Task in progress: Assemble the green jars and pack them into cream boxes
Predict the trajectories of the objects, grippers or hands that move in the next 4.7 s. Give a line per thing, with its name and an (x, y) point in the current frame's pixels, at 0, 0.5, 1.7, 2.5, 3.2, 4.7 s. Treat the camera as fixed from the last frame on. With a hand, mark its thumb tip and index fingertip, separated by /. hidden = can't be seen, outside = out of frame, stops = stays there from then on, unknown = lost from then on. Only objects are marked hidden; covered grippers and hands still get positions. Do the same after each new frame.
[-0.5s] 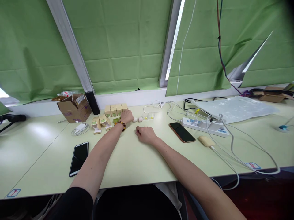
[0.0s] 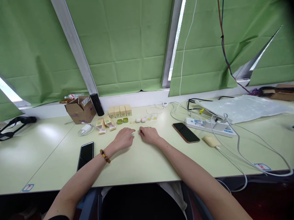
green jar base: (119, 122) (119, 122) (135, 128) (134, 129) (125, 125) (127, 125)
left hand: (133, 136)/(135, 132) (117, 128)/(118, 128) (130, 134)/(131, 135) (130, 133)/(132, 126) (121, 125)/(124, 125) (126, 128)/(126, 120)
right hand: (141, 133)/(142, 133) (142, 133)/(142, 133) (134, 132)/(131, 125) (133, 135)/(130, 127) (132, 136)/(133, 140) (135, 122)/(133, 123)

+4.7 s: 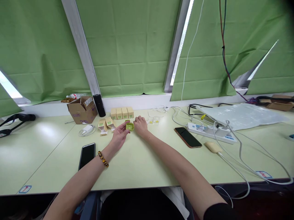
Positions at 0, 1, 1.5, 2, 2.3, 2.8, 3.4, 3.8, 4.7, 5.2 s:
green jar base: (130, 126) (131, 130) (133, 131) (135, 133) (136, 134) (136, 135) (134, 131) (137, 133) (137, 135) (136, 132)
small yellow ring piece: hidden (140, 129) (138, 130) (136, 132) hidden hidden hidden (134, 133) (134, 134) (133, 132)
left hand: (130, 130)/(129, 122) (128, 127)/(132, 125) (130, 128)/(133, 126) (132, 131)/(135, 128) (134, 132)/(136, 129) (136, 135)/(137, 130) (134, 132)/(133, 128) (137, 135)/(133, 129) (135, 133)/(133, 135) (131, 131)/(130, 133)
right hand: (136, 125)/(134, 125) (142, 129)/(142, 127) (140, 131)/(139, 130) (140, 133)/(137, 133) (141, 133)/(137, 134) (140, 134)/(137, 135) (140, 136)/(138, 131) (137, 137)/(137, 129) (138, 137)/(137, 130) (138, 135)/(138, 127)

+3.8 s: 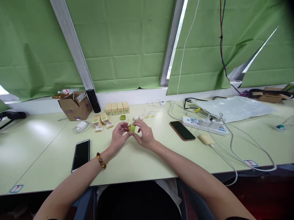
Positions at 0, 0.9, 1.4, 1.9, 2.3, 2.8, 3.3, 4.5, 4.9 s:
left hand: (132, 131)/(128, 125) (130, 129)/(128, 130) (126, 127)/(125, 129) (126, 129)/(124, 124) (130, 132)/(130, 123) (130, 132)/(129, 123) stops

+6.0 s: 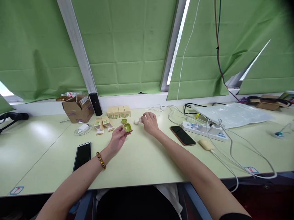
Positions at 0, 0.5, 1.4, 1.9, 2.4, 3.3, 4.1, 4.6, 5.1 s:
white jar insert: (141, 120) (138, 125) (145, 121) (143, 125) (143, 129) (137, 127) (136, 130) stops
left hand: (126, 129)/(128, 126) (126, 129)/(124, 123) (129, 134)/(125, 125) (126, 129)/(124, 124) (125, 129)/(126, 125) (128, 130)/(129, 126) (132, 132)/(130, 127) (133, 134)/(131, 128) (133, 134)/(130, 127)
right hand: (144, 120)/(141, 119) (141, 128)/(139, 124) (149, 120)/(143, 124) (140, 128)/(144, 123) (143, 131)/(141, 131) (136, 129)/(135, 125) (134, 131)/(132, 129) stops

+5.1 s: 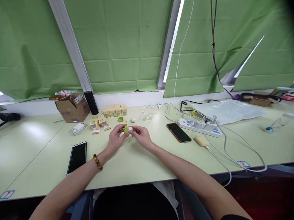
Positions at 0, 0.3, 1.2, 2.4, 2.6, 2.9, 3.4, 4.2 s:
left hand: (129, 133)/(127, 125) (129, 134)/(128, 125) (128, 130)/(131, 133) (129, 132)/(131, 132) (129, 131)/(130, 130) (131, 134)/(131, 129) (130, 132)/(130, 134) (125, 129)/(129, 130)

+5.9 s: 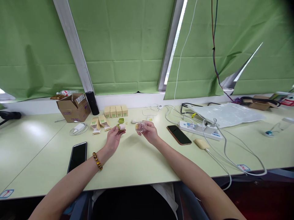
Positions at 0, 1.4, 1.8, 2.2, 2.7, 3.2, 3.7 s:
green jar base: (121, 128) (116, 124) (117, 123) (121, 125) (124, 127) (125, 128) (127, 128)
white jar insert: (122, 126) (119, 125) (120, 124) (124, 125) (128, 128) (128, 128) hidden
clear jar cover with yellow label: (140, 127) (129, 129) stops
left hand: (119, 126)/(121, 126) (116, 125)/(116, 122) (118, 126)/(115, 120) (122, 128)/(118, 121) (125, 131)/(122, 123) stops
right hand: (141, 124)/(141, 129) (134, 132)/(132, 132) (132, 134)/(132, 131) (130, 135)/(132, 124) stops

